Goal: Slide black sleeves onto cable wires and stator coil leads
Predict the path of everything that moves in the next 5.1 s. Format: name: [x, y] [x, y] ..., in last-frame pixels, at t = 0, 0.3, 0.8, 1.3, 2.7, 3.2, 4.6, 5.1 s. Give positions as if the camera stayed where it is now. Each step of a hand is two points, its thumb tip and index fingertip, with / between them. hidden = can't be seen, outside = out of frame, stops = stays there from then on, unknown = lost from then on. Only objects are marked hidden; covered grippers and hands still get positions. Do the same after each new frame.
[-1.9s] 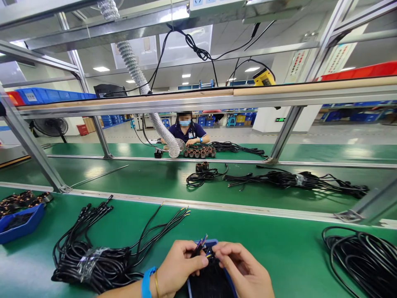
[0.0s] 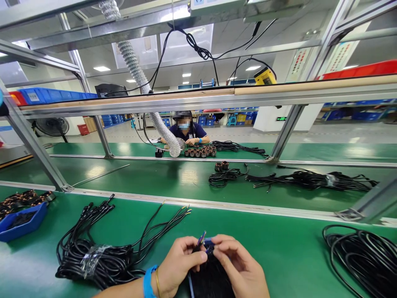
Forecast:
bunch of black cables with stripped wire ends: [198, 248] [199, 253] [201, 256] [193, 247] [189, 245] [189, 235] [193, 239] [194, 238]
blue bin of black sleeves: [211, 275] [211, 275] [211, 275] [211, 275] [211, 275] [210, 257] stops
left hand: [212, 256]/[206, 255] [214, 264]/[205, 261] [215, 269]/[206, 262] [212, 269]/[200, 255] [199, 260]/[197, 252] [205, 240]/[200, 240] [211, 245]/[202, 246] [210, 244]/[203, 250]
right hand: [217, 250]/[217, 254] [219, 252]/[220, 245] [217, 258]/[214, 247] [205, 253]/[207, 262] unknown

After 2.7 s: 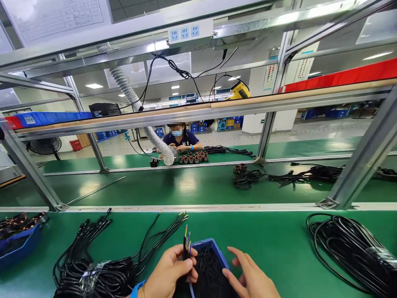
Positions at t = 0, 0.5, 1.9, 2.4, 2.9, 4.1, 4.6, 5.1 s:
bunch of black cables with stripped wire ends: [186, 250] [185, 241] [190, 244] [191, 243] [194, 247] [194, 247] [194, 248] [190, 245]
blue bin of black sleeves: [209, 271] [206, 259] stops
left hand: [195, 263]/[195, 257] [199, 243]/[197, 245] [206, 247]/[200, 251] [205, 246]/[200, 255] [207, 255]/[201, 260] [209, 255]/[202, 260] [208, 255]/[202, 260] [204, 250]/[198, 254]

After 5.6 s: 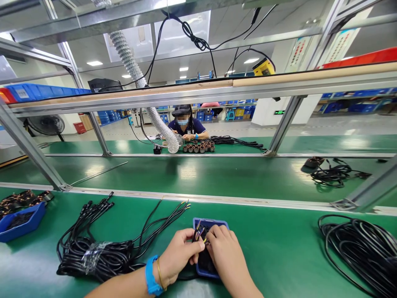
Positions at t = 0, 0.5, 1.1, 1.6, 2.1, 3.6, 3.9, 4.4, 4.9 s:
bunch of black cables with stripped wire ends: [196, 236] [196, 236] [194, 236] [192, 228] [193, 230] [197, 234] [198, 235] [197, 236] [199, 241]
left hand: [207, 245]/[201, 245] [207, 246]/[202, 246] [200, 252]/[199, 243] [203, 237]/[198, 233] [206, 234]/[201, 237] [207, 242]/[201, 241] [208, 241]/[202, 241] [206, 242]/[200, 244] [212, 248]/[202, 248]
right hand: [209, 238]/[207, 243] [212, 236]/[207, 236] [204, 245]/[202, 249] [209, 281]/[212, 282] [209, 237]/[203, 240] [212, 236]/[210, 241] [211, 239]/[205, 239] [218, 239]/[210, 237] [215, 242]/[208, 245]

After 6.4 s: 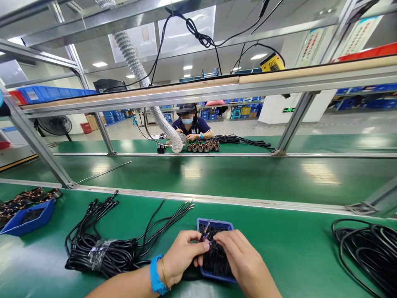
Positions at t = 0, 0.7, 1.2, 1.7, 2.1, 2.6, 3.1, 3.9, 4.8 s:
bunch of black cables with stripped wire ends: [203, 238] [193, 235] [190, 235] [193, 233] [199, 234] [210, 238] stops
left hand: [214, 245]/[206, 249] [210, 243]/[198, 241] [211, 246]/[194, 240] [206, 237]/[202, 233] [210, 239]/[205, 237] [218, 239]/[212, 241] stops
right hand: [223, 243]/[213, 241] [204, 245]/[205, 250] [209, 239]/[207, 239] [218, 249]/[214, 259] [213, 239]/[206, 242] [225, 232]/[225, 229] [223, 236]/[222, 236] [223, 234]/[223, 234] [217, 242]/[211, 241]

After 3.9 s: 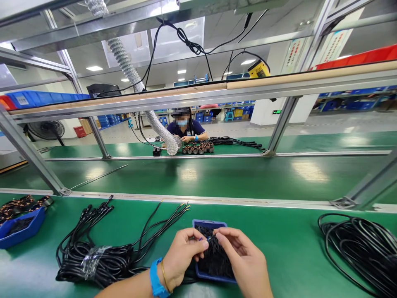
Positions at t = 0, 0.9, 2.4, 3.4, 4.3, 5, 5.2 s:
left hand: [213, 242]/[204, 244] [212, 241]/[207, 243] [212, 249]/[206, 248] [210, 251]/[195, 245] [203, 242]/[199, 245] [207, 245]/[201, 247] [208, 243]/[203, 248]
right hand: [217, 235]/[217, 234] [213, 243]/[207, 242] [215, 235]/[210, 240] [202, 240]/[200, 243] [209, 238]/[206, 244] [213, 242]/[209, 243] [209, 246]/[208, 249]

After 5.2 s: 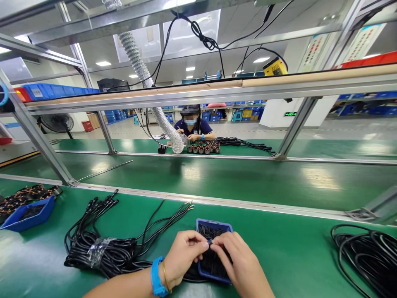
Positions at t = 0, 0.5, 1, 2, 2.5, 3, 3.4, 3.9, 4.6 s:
bunch of black cables with stripped wire ends: [204, 243] [204, 243] [204, 246] [200, 238] [168, 279] [168, 279] hidden hidden hidden
bunch of black cables with stripped wire ends: [172, 220] [172, 220] [172, 220] [172, 220] [168, 225] [193, 218] [200, 231] [199, 233] [198, 238]
left hand: [213, 244]/[207, 248] [213, 245]/[207, 250] [210, 249]/[208, 251] [206, 254]/[199, 242] [158, 247]/[151, 237] [208, 224]/[202, 225] [212, 234]/[206, 236] [211, 241]/[206, 243] [211, 249]/[205, 249]
right hand: [213, 246]/[212, 249] [215, 238]/[212, 242] [217, 239]/[216, 235] [206, 246]/[203, 238] unknown

